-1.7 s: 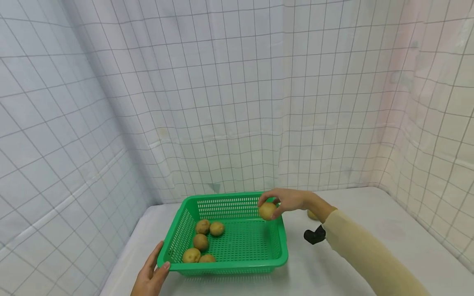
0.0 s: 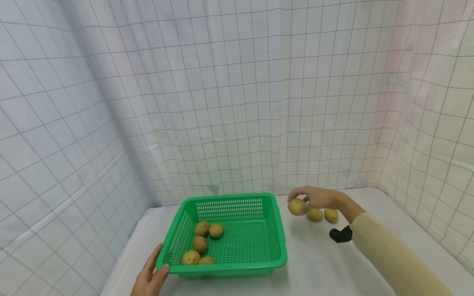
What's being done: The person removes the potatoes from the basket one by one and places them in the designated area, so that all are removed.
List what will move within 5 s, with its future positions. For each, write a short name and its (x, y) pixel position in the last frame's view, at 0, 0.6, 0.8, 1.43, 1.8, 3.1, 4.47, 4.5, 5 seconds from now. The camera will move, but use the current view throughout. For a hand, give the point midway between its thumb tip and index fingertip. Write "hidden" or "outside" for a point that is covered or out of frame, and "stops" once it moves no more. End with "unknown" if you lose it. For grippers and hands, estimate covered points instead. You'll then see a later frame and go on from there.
large yellow potato: (297, 206) (312, 204) (318, 203) (337, 202) (345, 207) (349, 215) stops
right hand: (287, 208) (301, 205) (306, 204) (325, 202) (332, 206) (337, 214) (325, 202) (324, 202) (312, 199)

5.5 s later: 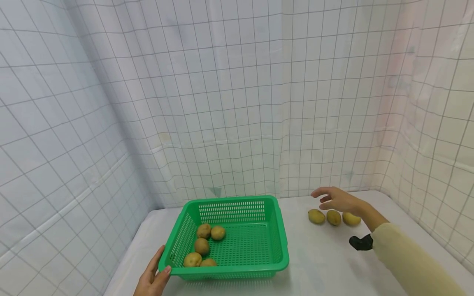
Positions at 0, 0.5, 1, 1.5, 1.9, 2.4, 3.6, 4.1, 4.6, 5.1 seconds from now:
right hand: (306, 201) (298, 204) (287, 206) (277, 208) (268, 209) (255, 208) (221, 215) (212, 217) (208, 226) (208, 238)

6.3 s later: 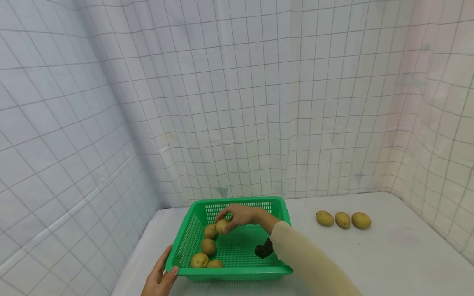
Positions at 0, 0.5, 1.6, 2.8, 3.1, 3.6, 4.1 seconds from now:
small yellow potato: (223, 226) (228, 221) (256, 217) (285, 207) (291, 208) (299, 210) (314, 208)
right hand: (212, 228) (217, 223) (243, 218) (273, 208) (278, 207) (286, 209) (301, 206)

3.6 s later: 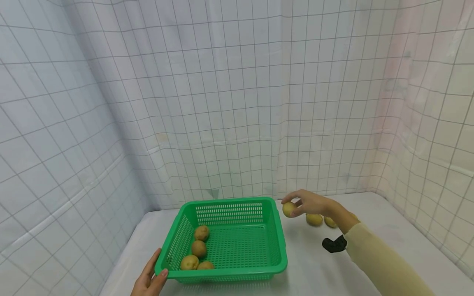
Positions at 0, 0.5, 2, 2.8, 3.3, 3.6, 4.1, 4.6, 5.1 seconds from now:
small yellow potato: (290, 210) (304, 208) (345, 203) (365, 212) (369, 220) stops
right hand: (277, 209) (291, 206) (333, 203) (352, 210) (357, 216) (356, 216) (359, 215) (357, 208) (344, 205)

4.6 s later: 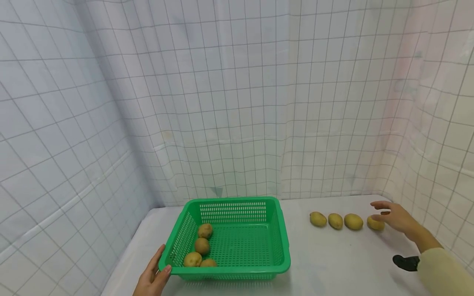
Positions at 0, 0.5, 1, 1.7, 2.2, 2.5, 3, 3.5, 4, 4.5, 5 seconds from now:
right hand: (363, 210) (349, 207) (338, 206) (317, 206) (308, 208) (304, 210) (298, 211) (290, 213) (278, 210) (266, 210) (251, 212)

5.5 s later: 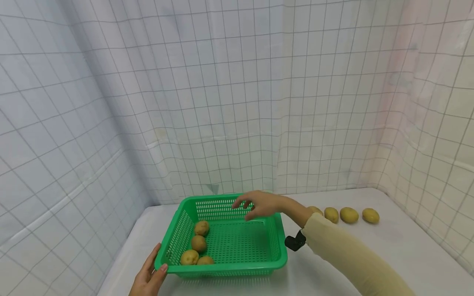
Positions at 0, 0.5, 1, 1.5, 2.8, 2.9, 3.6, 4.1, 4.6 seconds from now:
round yellow potato: (205, 261) (205, 261) (205, 261) (205, 261) (209, 251) (209, 249) (213, 237) (219, 227) (235, 221)
right hand: (231, 214) (218, 223) (205, 235) (197, 255) (198, 256) (199, 254) (202, 238) (211, 227) (225, 223)

